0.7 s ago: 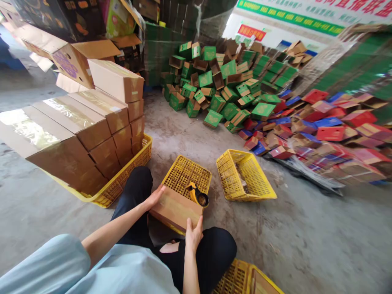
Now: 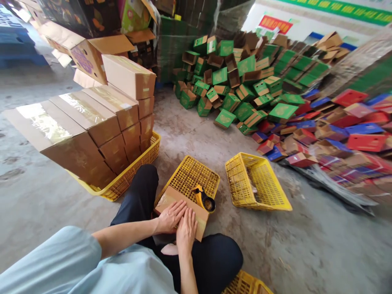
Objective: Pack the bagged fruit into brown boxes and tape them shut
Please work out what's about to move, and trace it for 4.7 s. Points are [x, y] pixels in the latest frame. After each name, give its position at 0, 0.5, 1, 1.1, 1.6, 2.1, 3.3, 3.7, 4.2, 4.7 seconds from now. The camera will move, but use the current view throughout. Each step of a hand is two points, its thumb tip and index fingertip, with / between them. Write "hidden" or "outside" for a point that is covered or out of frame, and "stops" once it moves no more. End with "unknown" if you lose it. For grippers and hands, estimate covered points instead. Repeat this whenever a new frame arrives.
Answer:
small taped brown cardboard box: [182, 212] [183, 211] [183, 213] [184, 214] [181, 214] [180, 214] [183, 212] [184, 212] [193, 213] [188, 206]
left hand: [180, 229]/[188, 209] [163, 218]/[170, 195] [170, 224]/[179, 202] [170, 222]/[179, 201] [170, 220]/[182, 212] [166, 225]/[179, 214] [172, 227]/[183, 211] [169, 214]/[170, 196] [180, 208]/[175, 194] [178, 196]/[180, 191]
right hand: [182, 219]/[185, 209] [188, 221]/[196, 215] [188, 222]/[196, 213] [194, 225]/[204, 217] [172, 229]/[187, 219] [174, 230]/[181, 218] [179, 226]/[185, 216] [202, 227]/[200, 225] [210, 223]/[218, 217] [176, 210]/[180, 197]

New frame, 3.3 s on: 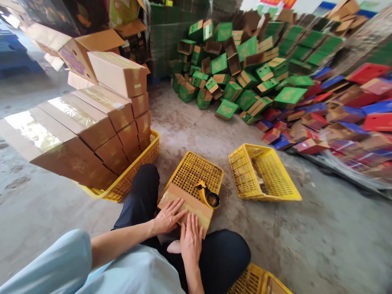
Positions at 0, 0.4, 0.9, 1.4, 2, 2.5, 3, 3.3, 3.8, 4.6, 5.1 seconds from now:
small taped brown cardboard box: [186, 210] [187, 210] [195, 211] [189, 206] [182, 203] [182, 199] [181, 204] [181, 204] [181, 206] [191, 214] [182, 208]
left hand: [176, 225]/[186, 209] [172, 213]/[172, 195] [182, 206]/[177, 192] [178, 196]/[181, 190] [173, 188]/[177, 182] [173, 185]/[177, 181] [175, 189]/[177, 184] [174, 189]/[177, 184] [178, 199]/[179, 186] [175, 193]/[173, 187] [163, 192]/[164, 186]
right hand: [182, 225]/[188, 214] [206, 225]/[205, 222] [213, 222]/[221, 214] [177, 211]/[180, 197] [183, 223]/[189, 207] [171, 197]/[171, 185] [183, 228]/[190, 212] [188, 216]/[196, 203] [190, 237]/[189, 220] [169, 218]/[178, 204] [184, 223]/[194, 213]

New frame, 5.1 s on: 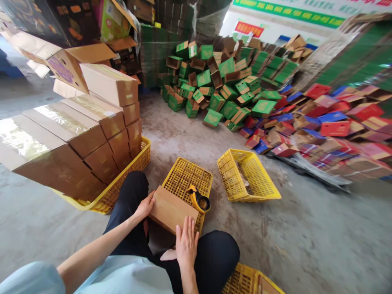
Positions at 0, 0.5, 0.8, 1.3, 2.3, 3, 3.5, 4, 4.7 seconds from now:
small taped brown cardboard box: [174, 212] [174, 212] [174, 212] [172, 212] [173, 214] [191, 218] [186, 213] [183, 211] [183, 211]
left hand: [155, 197]/[155, 191] [155, 198]/[155, 190] [155, 199]/[156, 191] [155, 199]/[155, 189] [160, 205]/[153, 190] [176, 205]/[173, 199] [177, 199]/[178, 192] [175, 197]/[179, 189] [183, 234]/[190, 205]
right hand: [177, 226]/[185, 216] [158, 215]/[168, 205] [152, 203]/[156, 194] [182, 229]/[190, 219] [191, 229]/[192, 223] [181, 228]/[197, 212] [173, 224]/[180, 207] [185, 235]/[190, 219] [188, 220]/[193, 207]

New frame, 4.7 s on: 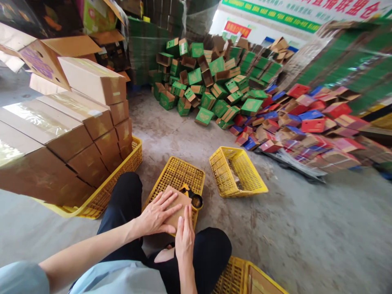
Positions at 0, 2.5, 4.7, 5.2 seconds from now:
small taped brown cardboard box: [176, 211] [171, 217] [171, 211] [173, 206]
left hand: [176, 234]/[182, 205] [154, 200]/[150, 199] [158, 199]/[156, 192] [161, 190]/[159, 183]
right hand: [181, 219]/[186, 206] [195, 230]/[184, 226] unknown

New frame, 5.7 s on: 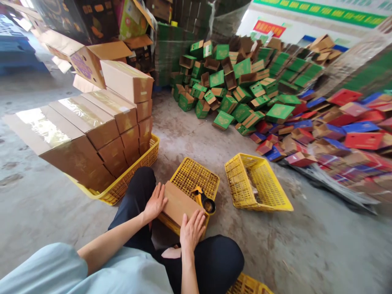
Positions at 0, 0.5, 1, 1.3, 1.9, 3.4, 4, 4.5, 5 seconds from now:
small taped brown cardboard box: [181, 207] [179, 207] [182, 207] [182, 208] [184, 206] [196, 203] [194, 220] [188, 216] [185, 214]
left hand: [167, 198]/[165, 185] [178, 217]/[185, 207] [167, 203]/[171, 191] [170, 203]/[171, 190] [172, 198]/[168, 185] [202, 226]/[209, 211] [180, 205]/[179, 206] [172, 201]/[165, 194] [173, 201]/[168, 193]
right hand: [187, 215]/[198, 210] [179, 219]/[185, 210] [186, 226]/[196, 220] [174, 213]/[183, 206] [179, 221]/[194, 213] [202, 225]/[195, 212] unknown

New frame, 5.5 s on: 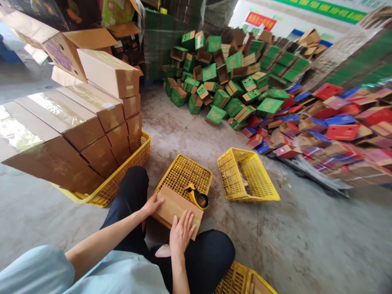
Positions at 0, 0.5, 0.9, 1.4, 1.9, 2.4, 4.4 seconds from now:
left hand: [166, 197]/[163, 189] [160, 189]/[163, 192] [165, 209]/[166, 194] [175, 235]/[184, 215] [150, 224]/[161, 205] [153, 218]/[162, 205] [167, 195]/[166, 190]
right hand: [178, 217]/[187, 211] [157, 204]/[161, 192] [181, 223]/[193, 216] [184, 224]/[194, 216] [183, 222]/[193, 216] [161, 218]/[165, 206] [199, 217]/[194, 215]

